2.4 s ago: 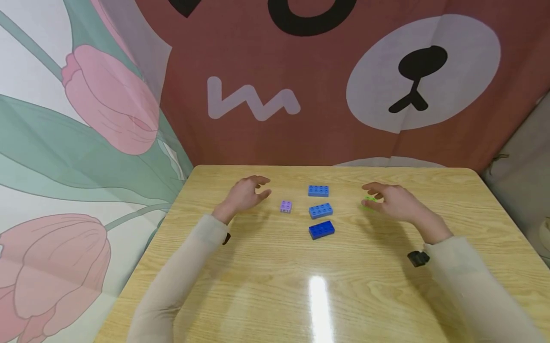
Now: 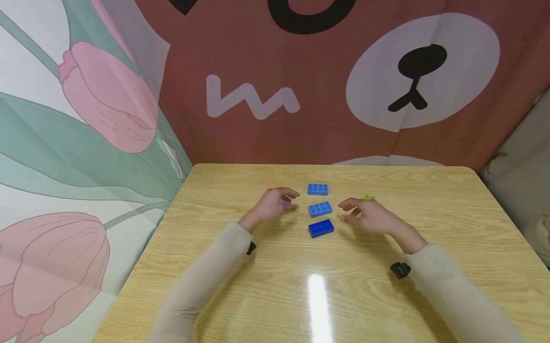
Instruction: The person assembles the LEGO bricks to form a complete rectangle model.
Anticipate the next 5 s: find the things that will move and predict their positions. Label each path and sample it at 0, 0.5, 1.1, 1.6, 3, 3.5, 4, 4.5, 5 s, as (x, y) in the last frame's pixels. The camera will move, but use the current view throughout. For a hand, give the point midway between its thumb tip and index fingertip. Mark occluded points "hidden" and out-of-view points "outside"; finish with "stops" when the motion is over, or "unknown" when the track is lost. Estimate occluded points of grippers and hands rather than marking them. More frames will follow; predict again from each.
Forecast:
dark blue 2x4 LEGO brick: (321, 228) (321, 228) (321, 228) (320, 228) (327, 226) (334, 223) (338, 220) stops
left hand: (301, 201) (310, 205) (315, 207) (318, 209) (314, 212) stops
right hand: (343, 212) (338, 215) (334, 220) (330, 223) (336, 225) (343, 222) (348, 220) (347, 218) (345, 216)

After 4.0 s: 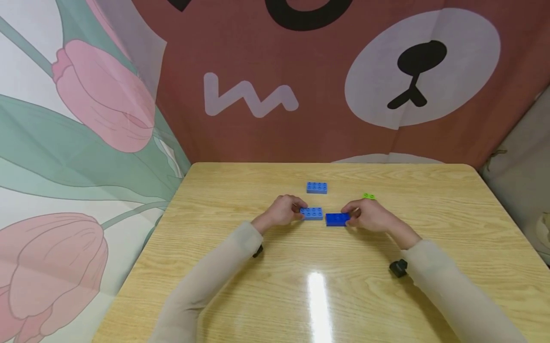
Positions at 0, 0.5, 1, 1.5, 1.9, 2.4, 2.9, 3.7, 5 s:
right hand: (347, 219) (346, 217) (345, 215) (345, 215) (346, 211) (343, 201) (337, 196) (333, 188) (324, 185)

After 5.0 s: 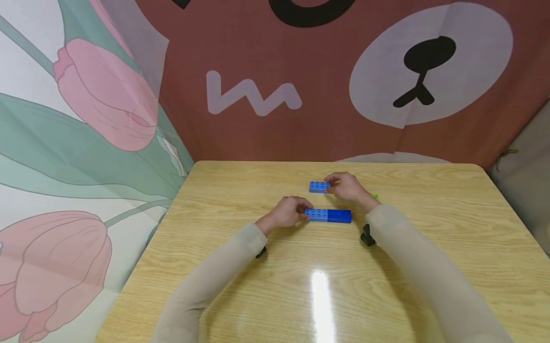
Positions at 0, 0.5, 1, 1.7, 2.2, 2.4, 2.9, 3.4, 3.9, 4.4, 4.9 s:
light blue 2x4 LEGO brick: (320, 187) (319, 186) (321, 187) (324, 190) (326, 193) (326, 195) (329, 200) (330, 204) (329, 209) stops
right hand: (327, 185) (326, 186) (327, 187) (331, 189) (333, 193) (334, 195) (336, 200) (337, 205) (338, 209) stops

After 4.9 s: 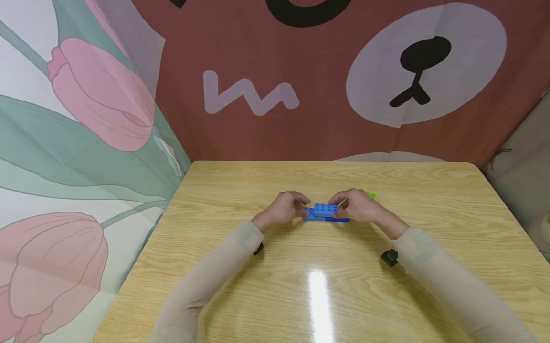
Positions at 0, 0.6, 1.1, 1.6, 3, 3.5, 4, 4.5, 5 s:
right hand: (334, 210) (334, 209) (334, 209) (334, 210) (334, 211) (334, 210) (335, 208) (338, 202) (346, 195)

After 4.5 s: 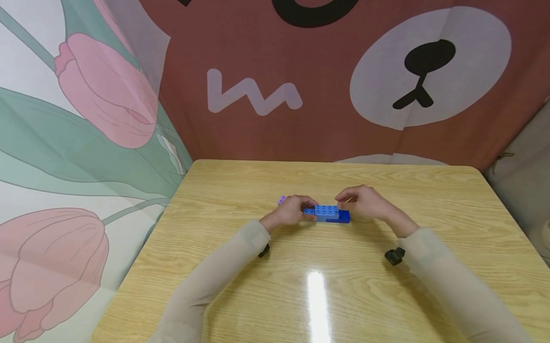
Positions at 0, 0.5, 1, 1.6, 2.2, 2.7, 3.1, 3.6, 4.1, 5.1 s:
lime green 2x2 LEGO brick: (373, 198) (373, 198) (373, 198) (373, 198) (373, 198) (370, 199) (369, 198) (364, 199) (356, 201) (345, 210)
right hand: (339, 203) (348, 197) (357, 194) (367, 192) (371, 194) (368, 198) (368, 197) (364, 196) (358, 198) (345, 210)

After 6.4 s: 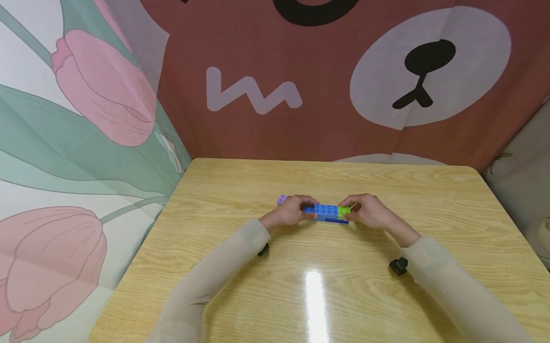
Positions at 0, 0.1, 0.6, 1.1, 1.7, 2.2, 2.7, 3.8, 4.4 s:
left hand: (321, 212) (321, 212) (321, 212) (321, 212) (315, 205) (306, 198) (293, 192) (289, 203) (289, 202)

